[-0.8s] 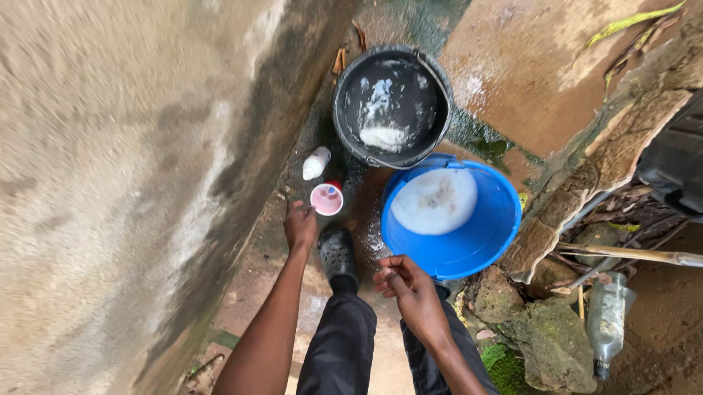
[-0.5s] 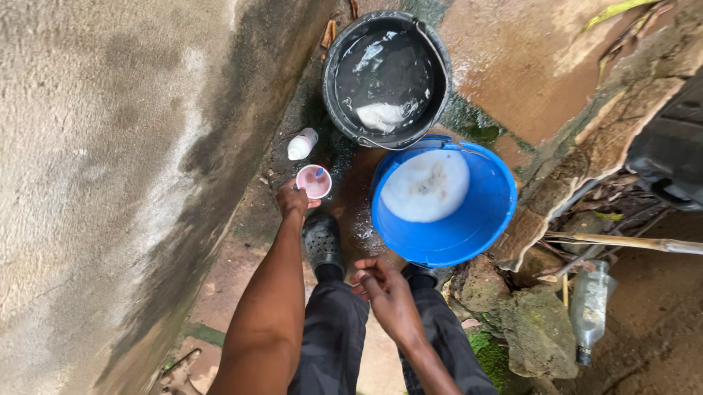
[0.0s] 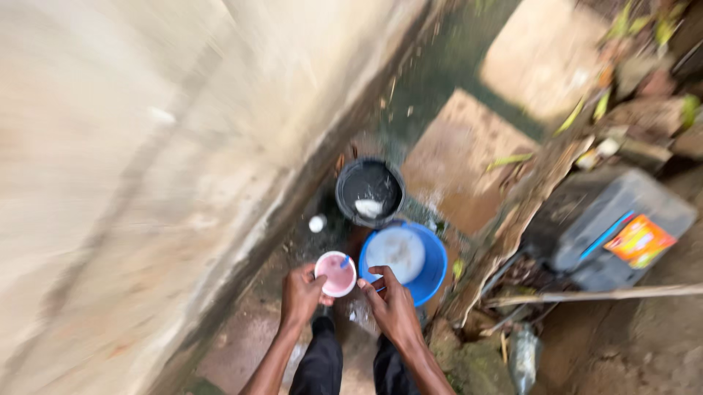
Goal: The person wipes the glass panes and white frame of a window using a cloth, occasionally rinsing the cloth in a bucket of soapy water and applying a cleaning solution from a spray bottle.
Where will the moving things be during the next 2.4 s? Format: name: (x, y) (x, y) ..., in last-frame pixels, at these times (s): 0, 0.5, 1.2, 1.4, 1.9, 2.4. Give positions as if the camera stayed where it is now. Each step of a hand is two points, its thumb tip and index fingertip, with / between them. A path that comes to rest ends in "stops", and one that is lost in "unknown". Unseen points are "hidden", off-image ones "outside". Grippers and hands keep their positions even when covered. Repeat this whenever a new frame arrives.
red plastic cup: (335, 274) (290, 381) outside outside outside outside
blue and white toothbrush: (344, 263) (323, 330) outside outside outside outside
left hand: (324, 276)/(327, 271) outside/(261, 378) unknown
right hand: (365, 284)/(372, 276) outside/(341, 360) unknown

